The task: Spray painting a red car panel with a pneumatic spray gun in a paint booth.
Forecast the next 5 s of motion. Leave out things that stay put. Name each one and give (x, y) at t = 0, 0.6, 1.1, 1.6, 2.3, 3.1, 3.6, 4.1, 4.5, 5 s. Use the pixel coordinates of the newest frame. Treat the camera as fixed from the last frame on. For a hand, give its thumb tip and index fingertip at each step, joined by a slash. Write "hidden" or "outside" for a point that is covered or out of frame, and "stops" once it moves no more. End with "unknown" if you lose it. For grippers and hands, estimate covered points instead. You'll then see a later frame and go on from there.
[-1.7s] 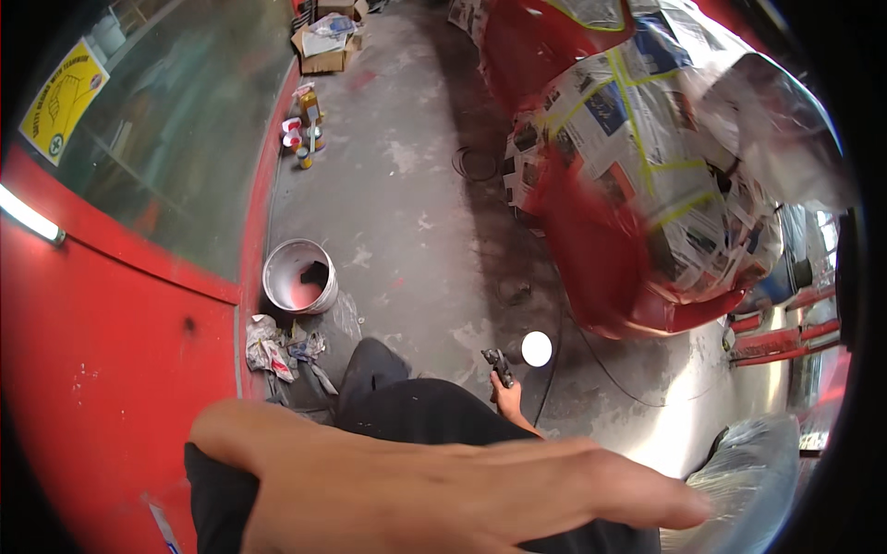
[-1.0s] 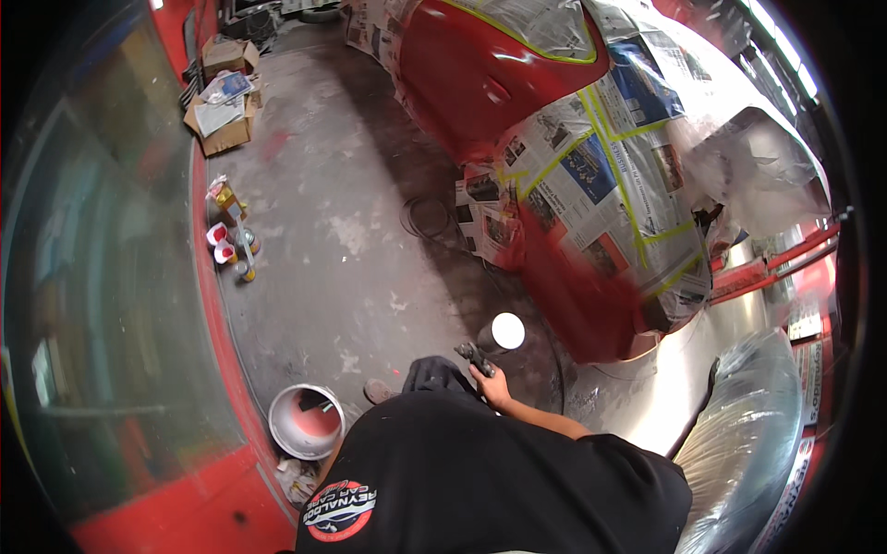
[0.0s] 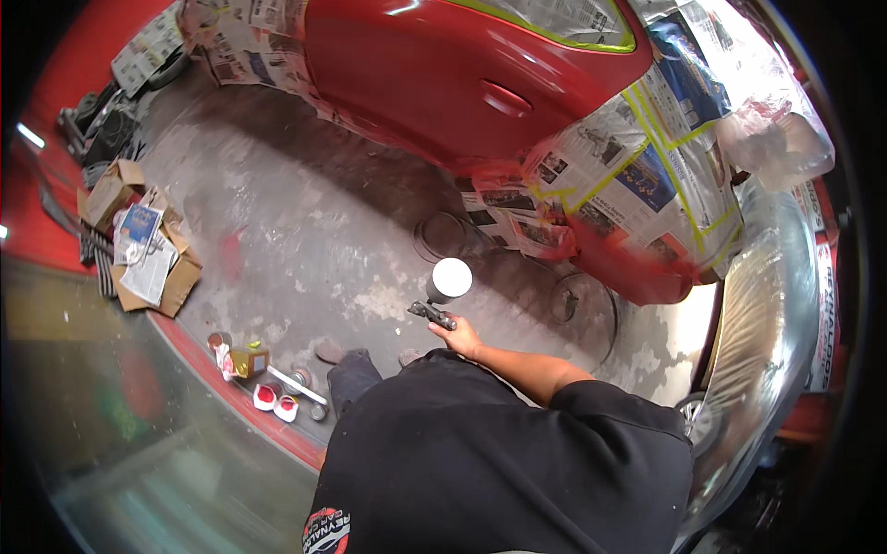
silver spray gun with paint cup: (439, 299) (384, 261) (365, 233) (311, 264) (326, 247) (367, 273) (368, 278) (384, 294) (423, 308) (477, 321)
left hand: (312, 445)/(322, 450) (205, 361)/(203, 366) (201, 266)/(198, 266) (193, 194)/(190, 196) (220, 192)/(220, 205) (211, 191)/(211, 193) (226, 171)/(225, 172) (238, 185)/(237, 192) (278, 162)/(268, 170) (257, 204)/(252, 207)
right hand: (428, 326)/(434, 322) (362, 279)/(373, 281) (342, 243)/(348, 251) (287, 265)/(287, 274) (306, 243)/(301, 251) (348, 262)/(341, 268) (353, 267)/(346, 272) (369, 282)/(361, 286) (411, 292)/(398, 294) (465, 304)/(447, 307)

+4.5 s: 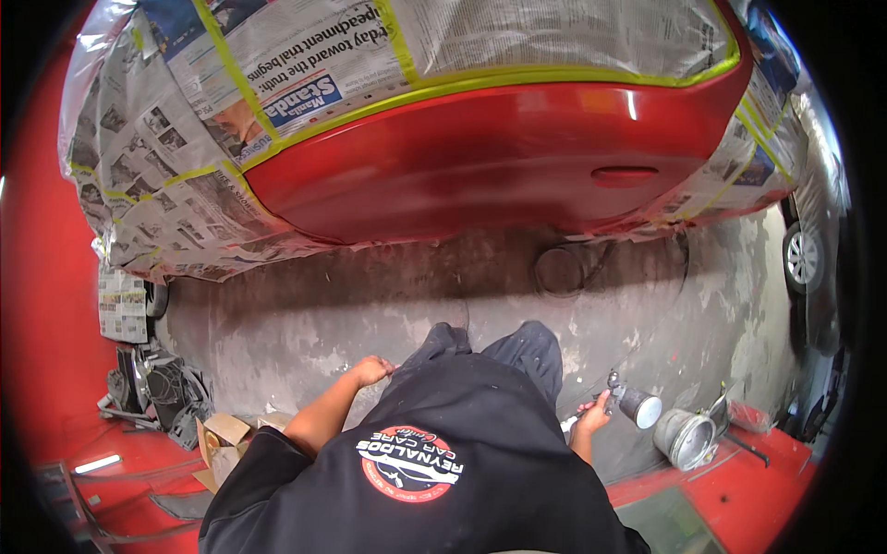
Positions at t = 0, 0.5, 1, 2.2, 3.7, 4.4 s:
silver spray gun with paint cup: (625, 396) (659, 365) (658, 365) (598, 378) (395, 433) (410, 413)
left hand: (395, 368)/(387, 375) (417, 419)/(409, 419) (417, 432)/(409, 431) (377, 459)/(378, 470) (239, 344)/(238, 348) (234, 346)/(229, 356)
right hand: (607, 389)/(597, 396) (643, 357)/(630, 368) (642, 356)/(629, 370) (578, 378)/(572, 389) (375, 426)/(377, 429) (389, 410)/(389, 414)

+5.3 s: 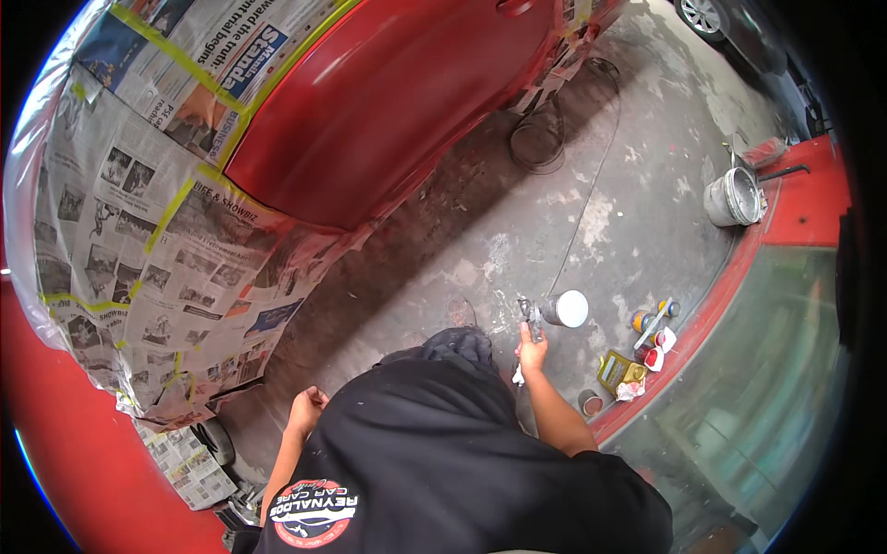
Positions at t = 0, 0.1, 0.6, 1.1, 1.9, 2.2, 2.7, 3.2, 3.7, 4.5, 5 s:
silver spray gun with paint cup: (545, 312) (544, 312) (551, 308) (573, 282) (597, 215) (594, 217) (586, 216) (525, 238) (346, 365) (264, 480) (222, 522)
left hand: (328, 400)/(326, 404) (331, 400)/(326, 405) (342, 380)/(335, 397) (354, 382)/(350, 387) (421, 379)/(418, 387) (419, 383)/(416, 390) (433, 367)/(431, 373) (434, 386)/(441, 380) (399, 416)/(397, 401) (373, 496)/(376, 494) (283, 487)/(287, 479)
right hand: (521, 322)/(524, 327) (524, 322)/(526, 327) (529, 319)/(531, 325) (551, 296)/(552, 302) (577, 225)/(577, 234) (576, 225)/(576, 237) (570, 233)/(572, 241) (515, 269)/(523, 271) (365, 397)/(362, 373) (280, 497)/(278, 484) (235, 536)/(235, 530)

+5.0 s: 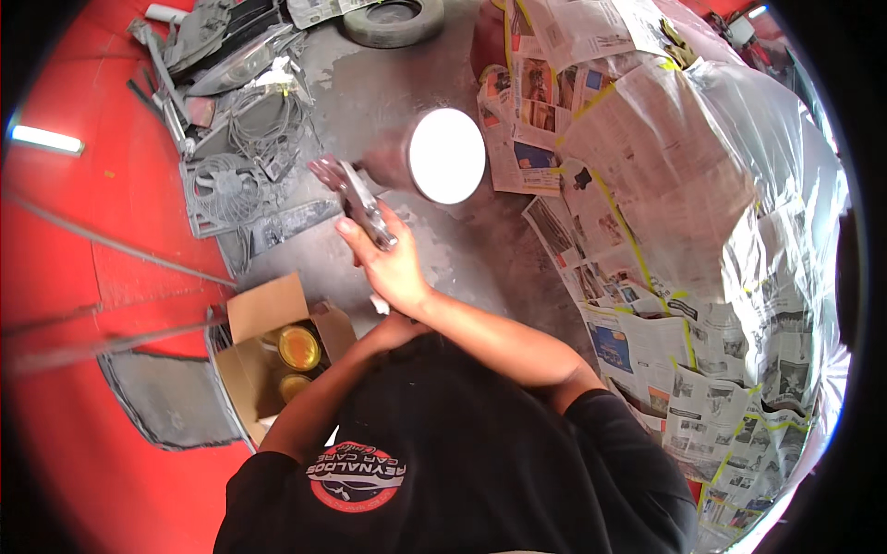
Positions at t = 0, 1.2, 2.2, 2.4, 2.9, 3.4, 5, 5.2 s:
silver spray gun with paint cup: (388, 180) outside outside outside outside outside outside outside
left hand: (435, 325)/(433, 309) (284, 27)/(291, 27) outside outside outside outside outside outside
right hand: (341, 224)/(349, 207) outside outside outside outside outside outside outside

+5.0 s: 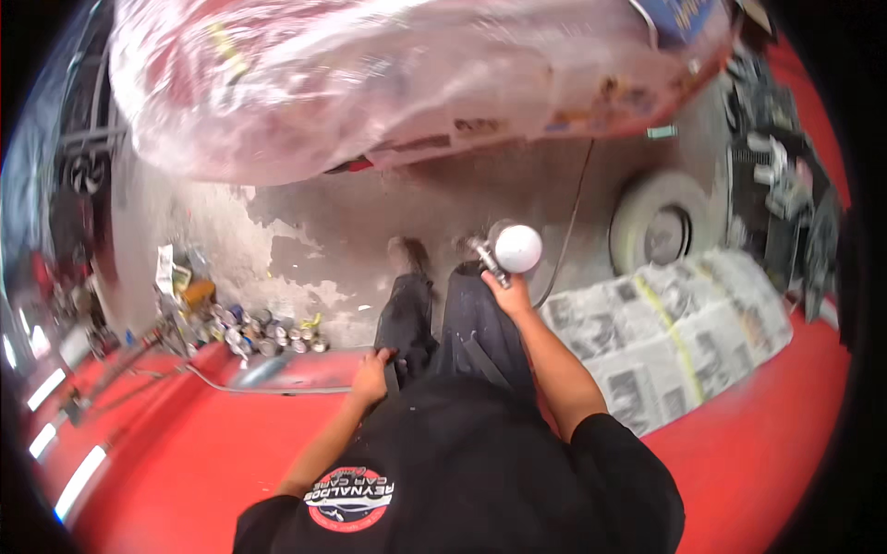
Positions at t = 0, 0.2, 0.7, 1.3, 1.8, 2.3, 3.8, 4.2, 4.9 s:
silver spray gun with paint cup: (499, 251) (517, 296) (530, 285) (590, 248) (568, 225) (587, 221) (545, 236) (540, 233) (554, 231)
left hand: (402, 362)/(396, 346) (360, 333)/(360, 309) (508, 290)/(503, 296) (549, 261)/(545, 269) (528, 265)/(523, 266) (412, 320)/(413, 291) (506, 261)/(510, 268) (503, 262)/(508, 266) (408, 321)/(404, 290)
right hand: (485, 275)/(494, 264) (496, 308)/(504, 304) (517, 288)/(519, 285) (581, 246)/(572, 243) (562, 229)/(556, 227) (579, 222)/(571, 220) (535, 240)/(529, 235) (530, 238)/(523, 233) (542, 240)/(539, 239)

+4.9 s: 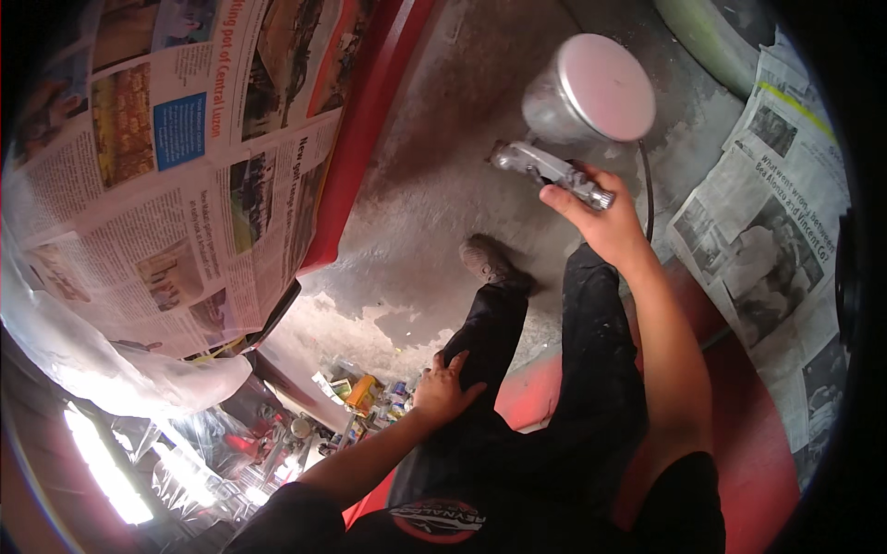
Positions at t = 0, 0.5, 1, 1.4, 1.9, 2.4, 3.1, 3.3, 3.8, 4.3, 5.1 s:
silver spray gun with paint cup: (563, 141) (616, 22) (593, 38) (576, 51) outside outside hidden outside outside outside outside
left hand: (485, 389)/(465, 351) (485, 383)/(468, 350) (487, 374)/(470, 345) (486, 369)/(469, 341) (492, 359)/(473, 330) (521, 319)/(494, 260) (528, 263)/(506, 218) (536, 259)/(509, 214) (560, 253)/(525, 214) (551, 235)/(513, 199) (561, 225)/(524, 189)
right hand: (548, 187)/(555, 175) (578, 51)/(574, 58) outside (559, 95)/(561, 90) outside (634, 4)/(627, 24) outside outside outside outside outside

